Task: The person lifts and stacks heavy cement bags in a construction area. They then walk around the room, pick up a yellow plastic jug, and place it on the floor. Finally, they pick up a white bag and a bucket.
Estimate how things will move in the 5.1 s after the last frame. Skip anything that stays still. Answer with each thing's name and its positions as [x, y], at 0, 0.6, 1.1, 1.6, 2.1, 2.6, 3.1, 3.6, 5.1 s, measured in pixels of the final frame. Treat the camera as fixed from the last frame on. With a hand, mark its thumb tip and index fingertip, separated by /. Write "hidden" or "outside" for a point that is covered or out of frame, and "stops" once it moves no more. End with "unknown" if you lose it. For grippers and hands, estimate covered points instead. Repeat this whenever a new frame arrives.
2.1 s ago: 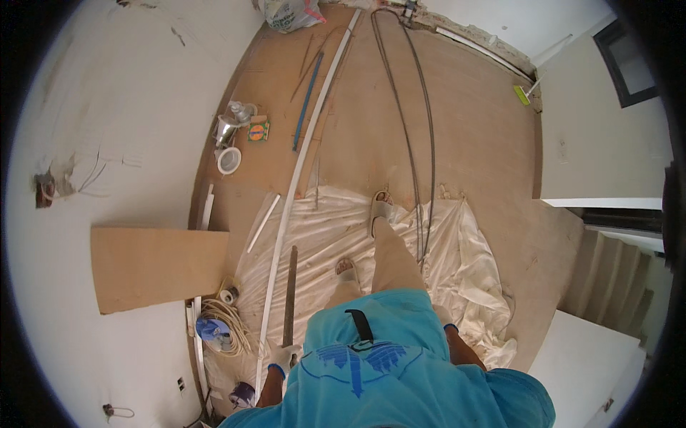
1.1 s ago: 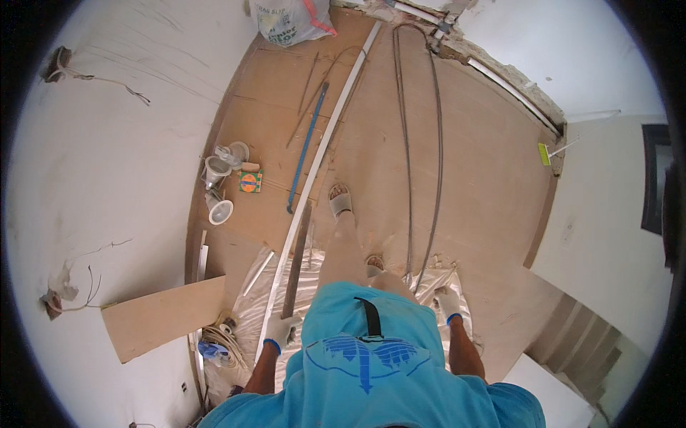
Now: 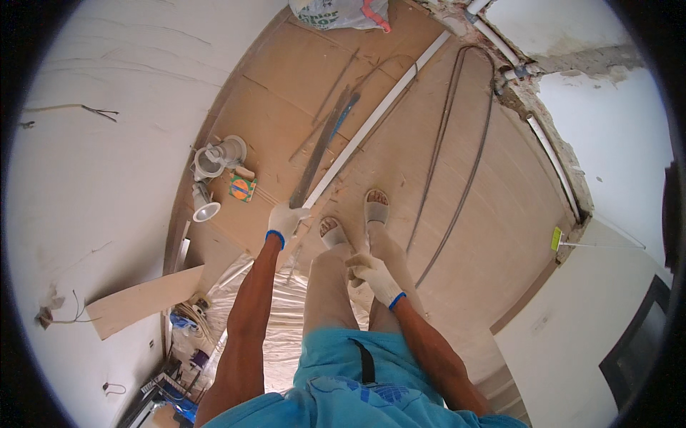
left hand: [308, 212]/[301, 217] [306, 193]/[293, 192] [299, 198]/[292, 196] [297, 195]/[295, 192] [303, 239]/[300, 235] [292, 345]/[296, 343] [430, 352]/[431, 348] [422, 359]/[425, 353] [350, 393]/[352, 386]
right hand: [354, 271]/[347, 265] [358, 275]/[350, 270] [360, 264]/[356, 264] [361, 256]/[362, 258] [363, 245]/[358, 246] [408, 177]/[400, 186] [424, 187]/[427, 185] [314, 248]/[318, 243] [255, 391]/[255, 387]

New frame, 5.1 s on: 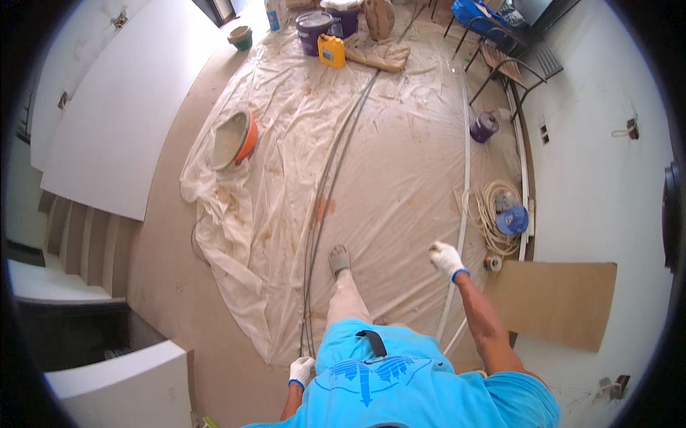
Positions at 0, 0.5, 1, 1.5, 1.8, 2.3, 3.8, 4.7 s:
left hand: [312, 360]/[312, 358] [246, 229]/[246, 229] [287, 217]/[287, 222] [274, 176]/[273, 180] [233, 89]/[233, 94] [242, 87]/[242, 93] [239, 29]/[240, 34] [232, 9]/[232, 12]
right hand: [432, 256]/[431, 254] [419, 278]/[423, 282] [427, 164]/[429, 168] [370, 84]/[370, 88] [365, 93]/[372, 100] [336, 56]/[338, 60] [304, 26]/[307, 29] [294, 3]/[294, 7]

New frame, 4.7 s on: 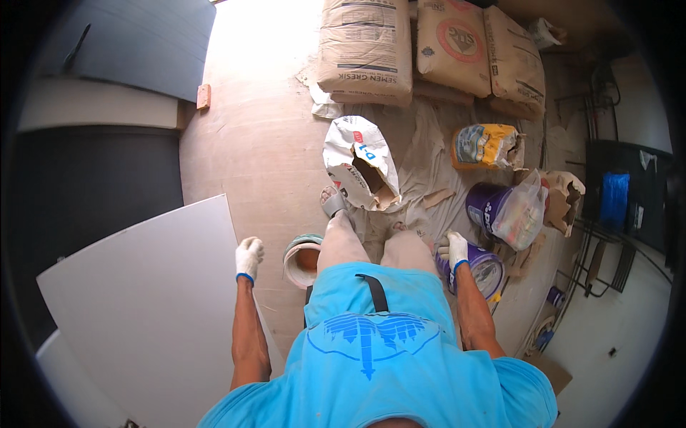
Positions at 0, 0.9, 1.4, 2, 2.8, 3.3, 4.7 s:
left hand: [259, 241]/[259, 239] [358, 126]/[336, 121] [375, 136]/[349, 118] [355, 147]/[317, 123] [321, 152]/[327, 121] [336, 158]/[344, 141] [350, 145]/[353, 132]
right hand: [449, 233]/[444, 233] [401, 185]/[397, 197] [383, 193]/[374, 208] [366, 198]/[363, 203] [374, 218]/[396, 210] [370, 204]/[390, 185] [381, 194]/[391, 183]

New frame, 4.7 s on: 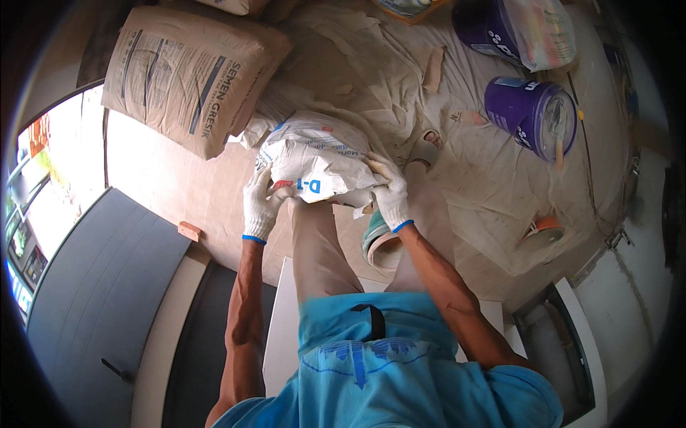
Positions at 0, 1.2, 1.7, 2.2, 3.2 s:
open white D-1 mortar bag: [320, 162] [327, 159] [326, 159] [322, 161] [345, 164]
left hand: [290, 188]/[277, 169] [281, 166]/[284, 169] [279, 176]/[284, 180] [292, 194]/[293, 201] [325, 194]/[323, 201]
right hand: [373, 180]/[369, 159] [367, 145]/[367, 143] [365, 172]/[361, 165] [375, 191]/[371, 184] [405, 199]/[398, 193]

